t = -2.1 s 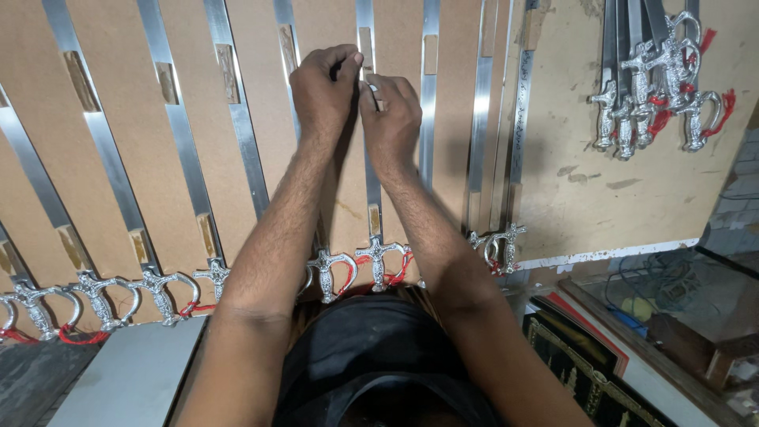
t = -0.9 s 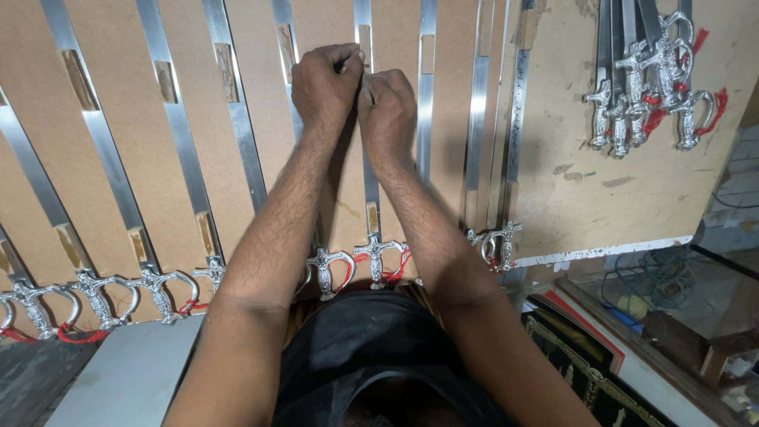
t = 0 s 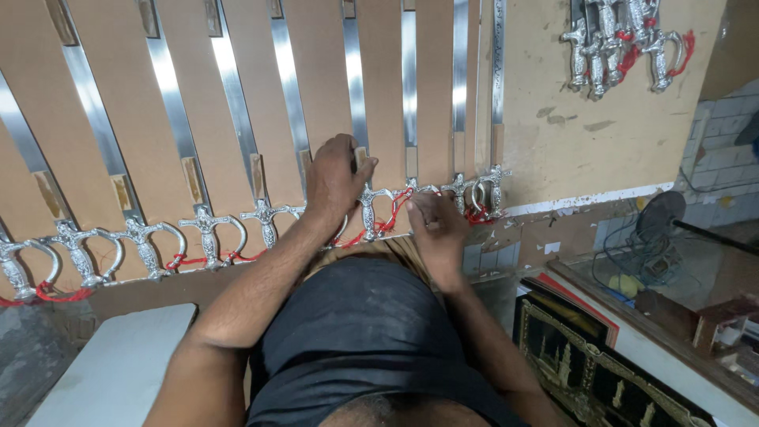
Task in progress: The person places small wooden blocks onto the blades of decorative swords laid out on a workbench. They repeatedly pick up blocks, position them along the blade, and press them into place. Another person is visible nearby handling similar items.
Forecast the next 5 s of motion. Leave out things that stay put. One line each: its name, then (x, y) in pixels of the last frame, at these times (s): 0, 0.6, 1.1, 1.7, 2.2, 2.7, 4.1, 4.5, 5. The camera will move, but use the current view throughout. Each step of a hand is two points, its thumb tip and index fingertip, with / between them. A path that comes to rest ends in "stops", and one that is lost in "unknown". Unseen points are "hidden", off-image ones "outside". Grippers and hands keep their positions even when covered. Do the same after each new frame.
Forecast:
small wooden block: (362, 160) (381, 184) (388, 148) (377, 154) (379, 156) (377, 156) (375, 155) (363, 163) (363, 163)
left hand: (372, 163)/(352, 151) (388, 194)/(363, 160) (366, 171)/(363, 160) (372, 163)/(368, 156) (377, 161)/(371, 156) (374, 163)/(372, 158) (375, 161)/(372, 155) (323, 194)/(317, 182) (315, 190)/(294, 181)
right hand: (411, 204)/(416, 199) (391, 207)/(389, 175) (387, 161)/(393, 137) (386, 158)/(382, 139) (382, 160)/(381, 141) (382, 160)/(381, 146) (388, 156)/(390, 137) (419, 173)/(419, 155) (363, 232)/(364, 216)

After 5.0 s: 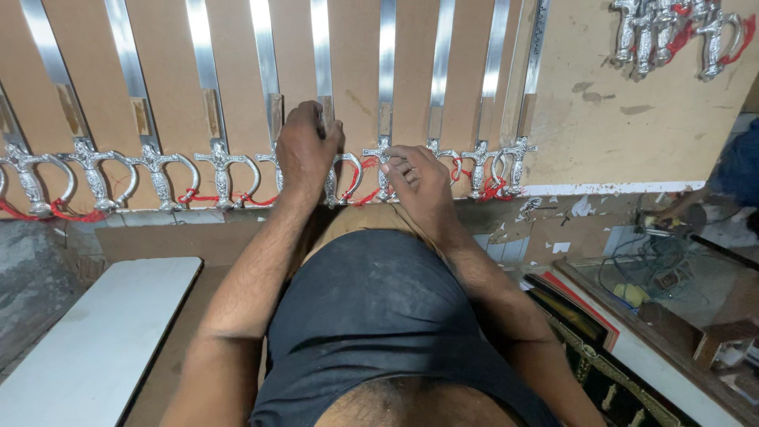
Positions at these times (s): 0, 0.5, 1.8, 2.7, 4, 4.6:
left hand: (340, 126)/(319, 113) (310, 123)/(311, 110) (301, 118)/(301, 113) (306, 119)/(304, 116) (308, 124)/(305, 117) (291, 120)/(286, 107)
right hand: (386, 170)/(389, 154) (316, 142)/(322, 131) (317, 136)/(315, 126) (321, 133)/(323, 127) (324, 136)/(319, 131) (350, 127)/(350, 121)

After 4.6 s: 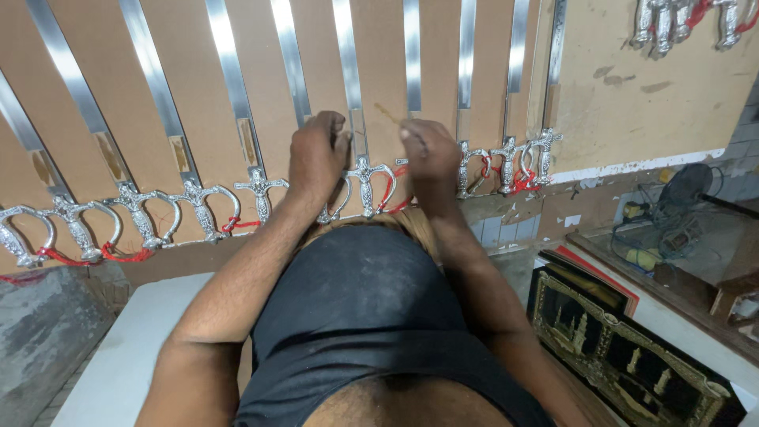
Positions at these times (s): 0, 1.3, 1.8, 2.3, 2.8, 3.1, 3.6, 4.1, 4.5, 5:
small wooden block: (315, 121) (315, 121) (315, 121) (315, 121) (315, 121) (315, 121) (315, 121) (342, 137) (350, 144) (354, 142)
left hand: (344, 133)/(338, 121) outside outside outside outside outside (294, 85)/(287, 80) (352, 148)/(331, 136) (350, 159)/(343, 141) (306, 161)/(303, 147)
right hand: (408, 136)/(407, 130) outside outside outside outside outside (430, 99)/(438, 88) (392, 186)/(398, 178) (368, 189)/(372, 174) (351, 169)/(359, 159)

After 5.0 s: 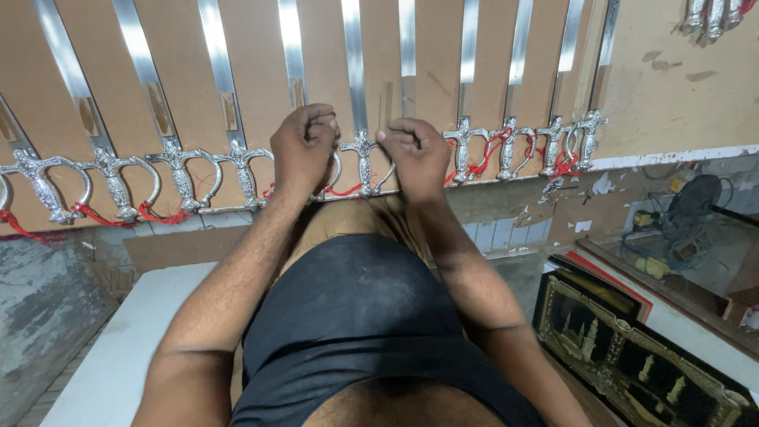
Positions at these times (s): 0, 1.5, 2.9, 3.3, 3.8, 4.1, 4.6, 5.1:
small wooden block: (385, 106) (351, 97) (348, 93) (342, 92) stops
left hand: (334, 125)/(331, 111) (344, 99)/(341, 93) (340, 102)/(339, 99) (320, 23)/(307, 6) outside outside outside outside
right hand: (380, 136)/(388, 125) (360, 117)/(362, 110) (364, 117)/(350, 89) (385, 120)/(391, 95) (377, 60)/(385, 34) outside outside outside

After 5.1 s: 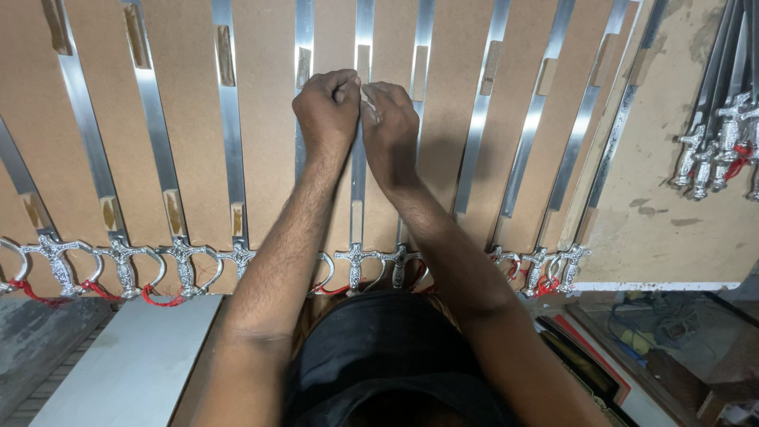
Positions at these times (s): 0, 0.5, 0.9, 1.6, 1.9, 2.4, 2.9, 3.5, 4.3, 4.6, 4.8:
small wooden block: (363, 66) (363, 67) (364, 70) (366, 102) stops
small wooden block: (312, 224) (312, 224) (312, 224) (312, 224) (312, 224) (321, 233) (329, 235) (335, 264) (321, 236) stops
left hand: (353, 82)/(350, 80) (353, 82)/(350, 80) (354, 84)/(351, 81) (356, 89)/(348, 83) (286, 159)/(282, 147) (325, 262)/(306, 251) (325, 266)/(317, 253) (296, 279)/(296, 262) (312, 238)/(312, 232) stops
right hand: (364, 107)/(366, 88) (366, 100)/(366, 88) (370, 105)/(365, 95) (366, 131)/(378, 104) (415, 231)/(432, 216) (365, 317)/(374, 310) (336, 327)/(344, 313) (328, 295)/(335, 284) (312, 262)/(318, 256) stops

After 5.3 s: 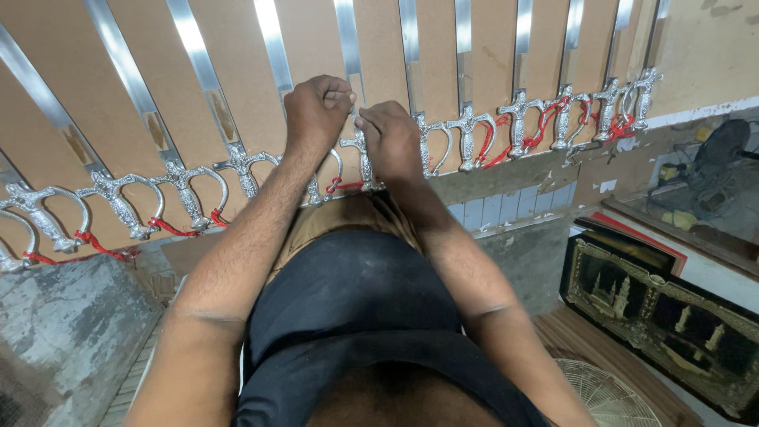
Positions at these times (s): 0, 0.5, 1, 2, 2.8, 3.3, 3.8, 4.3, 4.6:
small wooden block: (357, 95) (356, 97) (356, 95) (344, 102) stops
left hand: (349, 96)/(345, 93) (348, 97)/(344, 93) (346, 95)/(342, 92) (332, 2)/outside outside outside outside outside outside
right hand: (363, 121)/(364, 112) (366, 120)/(364, 108) (362, 117)/(361, 110) (409, 121)/(412, 118) outside outside outside outside outside

